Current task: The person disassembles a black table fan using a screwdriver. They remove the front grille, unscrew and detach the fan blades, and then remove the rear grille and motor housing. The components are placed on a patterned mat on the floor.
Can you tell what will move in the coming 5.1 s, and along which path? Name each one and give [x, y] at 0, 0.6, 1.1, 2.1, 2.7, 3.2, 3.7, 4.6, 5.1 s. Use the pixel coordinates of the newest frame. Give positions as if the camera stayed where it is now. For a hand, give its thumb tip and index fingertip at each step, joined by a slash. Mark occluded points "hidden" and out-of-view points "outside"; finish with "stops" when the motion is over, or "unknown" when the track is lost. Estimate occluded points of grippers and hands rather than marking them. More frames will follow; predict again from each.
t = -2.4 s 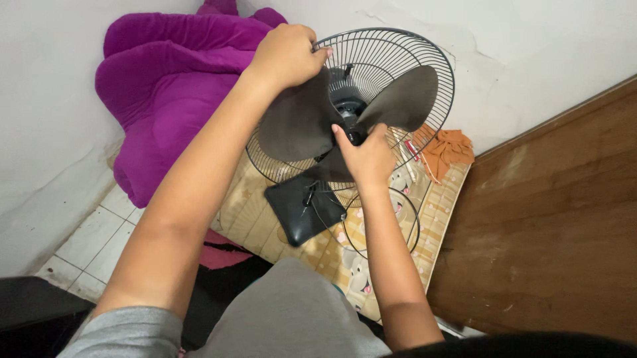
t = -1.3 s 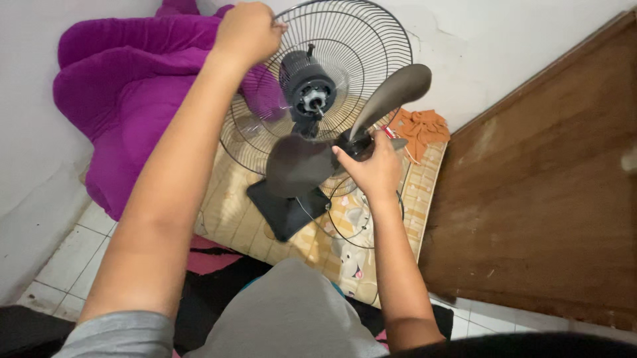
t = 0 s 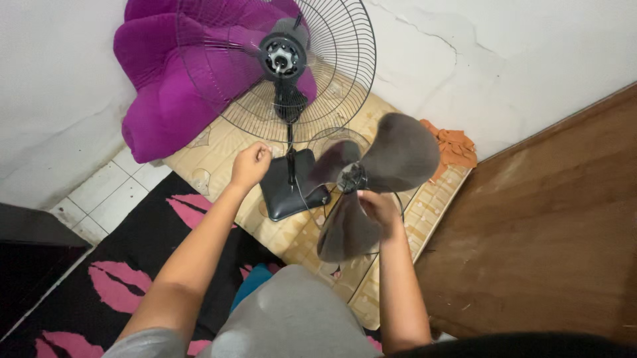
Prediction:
three-blade fan propeller: [354, 179] [375, 218] [377, 225] [352, 212] [349, 217] [341, 223] [349, 226] [345, 204] [374, 209]
left hand: [270, 152]/[269, 152] [353, 225]/[349, 205] [378, 248]/[371, 204] [331, 201]/[325, 177] [343, 229]/[338, 196] [342, 215]/[348, 211] [362, 238]/[363, 229] [333, 209]/[339, 203] [332, 178]/[325, 154]
right hand: [360, 194]/[359, 171] [389, 231]/[373, 197] [384, 237]/[372, 218] [363, 236]/[371, 203] [354, 237]/[356, 208] [353, 237]/[348, 210] [417, 216]/[385, 194] [357, 226]/[374, 198] [367, 217]/[383, 199]

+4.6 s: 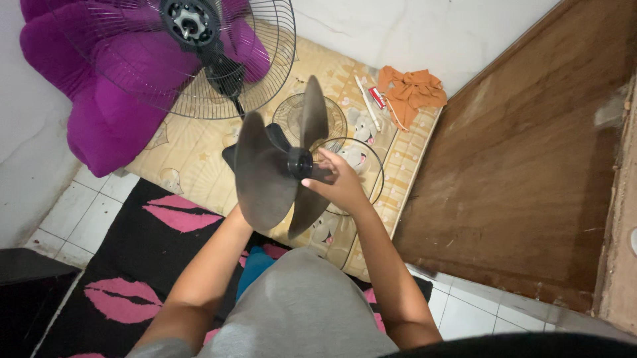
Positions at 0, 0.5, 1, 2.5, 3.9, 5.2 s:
three-blade fan propeller: [293, 164] [330, 164] [341, 198] [211, 153] stops
black wire rear grille: [185, 30] [185, 30] [185, 30] outside outside outside
light grey plastic lock nut: [189, 22] [189, 22] [189, 22] [127, 12] [114, 6] [136, 11]
left hand: [287, 173]/[292, 165] [281, 142]/[267, 118] [258, 170]/[255, 170] [83, 15]/outside outside outside
right hand: [307, 183]/[321, 151] [328, 174]/[341, 152] [341, 203]/[349, 189] [137, 27]/[168, 17] [138, 21]/[163, 34] [150, 28]/[180, 24]

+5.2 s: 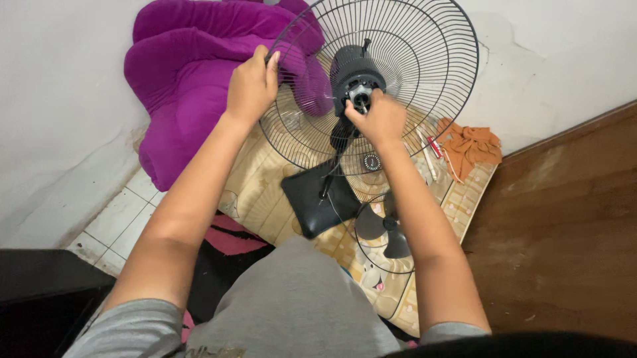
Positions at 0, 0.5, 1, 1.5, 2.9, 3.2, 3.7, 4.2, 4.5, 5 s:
black wire rear grille: [366, 84] [367, 82] [367, 104] [359, 105] [368, 102] [369, 104] [367, 101] [367, 104] [371, 107] [362, 105]
light grey plastic lock nut: [360, 96] [361, 95] [363, 115] [358, 116] [360, 115] [359, 116] [356, 114] [356, 117] [356, 120] [357, 115]
black fan stand with motor: [340, 137] [340, 137] [339, 147] [334, 148] [337, 147] stops
left hand: [278, 58]/[268, 63] [278, 58]/[268, 63] [275, 97]/[274, 93] [298, 92]/[282, 69] [307, 68]/[310, 62] [294, 89]/[302, 75] [291, 85]/[299, 73] [297, 80]/[301, 72] [298, 82]/[302, 75] [294, 79]/[296, 71]
right hand: [348, 105]/[375, 104] [348, 101]/[374, 102] [357, 113]/[360, 132] [352, 113]/[352, 134] [350, 114]/[352, 134] [348, 118]/[352, 136] [344, 121]/[361, 125] [344, 128]/[368, 129] [368, 114]/[346, 135] [343, 117]/[360, 127]

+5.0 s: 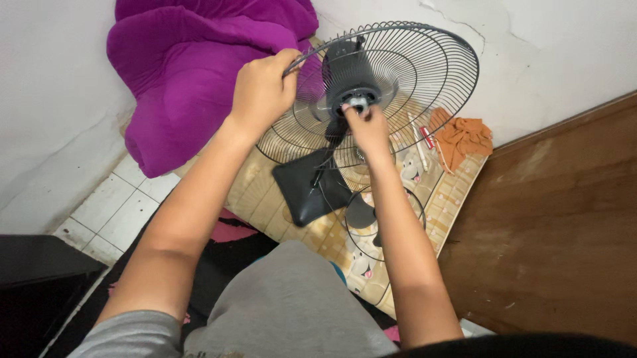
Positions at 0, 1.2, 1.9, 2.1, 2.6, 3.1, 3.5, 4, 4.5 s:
left hand: [294, 66]/[297, 57] [292, 61]/[296, 56] [294, 62]/[296, 56] [294, 61]/[297, 56] [291, 62]/[295, 56] [292, 64]/[296, 58] [289, 67]/[293, 59] [276, 73]/[281, 63] [276, 75]/[281, 65]
right hand: [344, 106]/[360, 117] [363, 100]/[362, 111] [358, 99]/[365, 112] [349, 100]/[367, 105] [364, 99]/[364, 109] [350, 101]/[359, 110] [347, 107]/[371, 102] [342, 101]/[361, 103] [355, 102]/[350, 114]

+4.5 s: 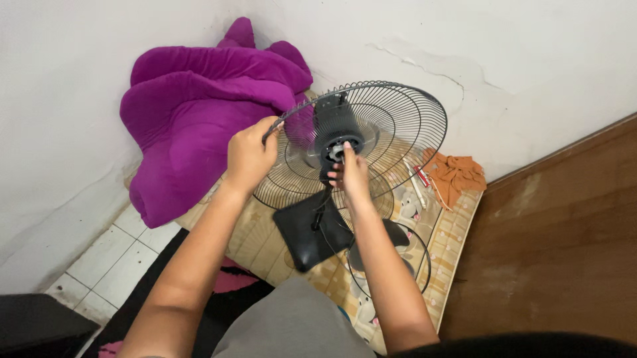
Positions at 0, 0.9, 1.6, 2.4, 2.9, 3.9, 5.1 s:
right hand: [347, 146]/[342, 156] [336, 153]/[349, 150] [348, 157]/[336, 164] [331, 153]/[348, 159] [331, 164]/[349, 151] stops

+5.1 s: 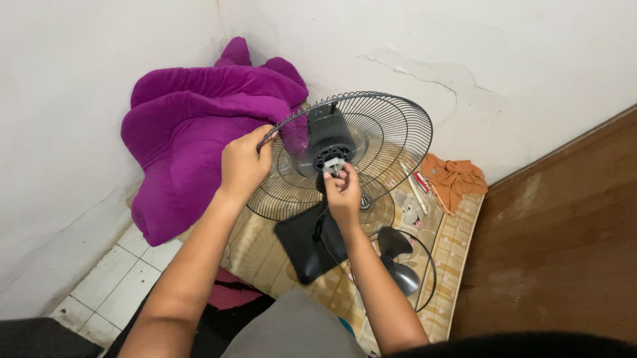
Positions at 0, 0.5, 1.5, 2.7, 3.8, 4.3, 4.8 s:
black wire rear grille: [337, 156] [334, 160] [328, 146] [328, 146] [328, 146] [328, 146] [315, 147]
light grey plastic lock nut: [334, 166] [338, 175] [362, 208] [442, 264] hidden hidden hidden
left hand: [270, 138]/[274, 130] [270, 141]/[265, 130] [296, 183]/[291, 198] [377, 252]/[376, 253] [336, 272]/[332, 272] [263, 238]/[249, 236] [245, 178]/[240, 171]
right hand: [326, 176]/[341, 161] [326, 175]/[342, 166] [373, 208]/[362, 204] [436, 265]/[447, 258] [416, 221]/[401, 221] [398, 181]/[405, 166] [382, 181]/[380, 176]

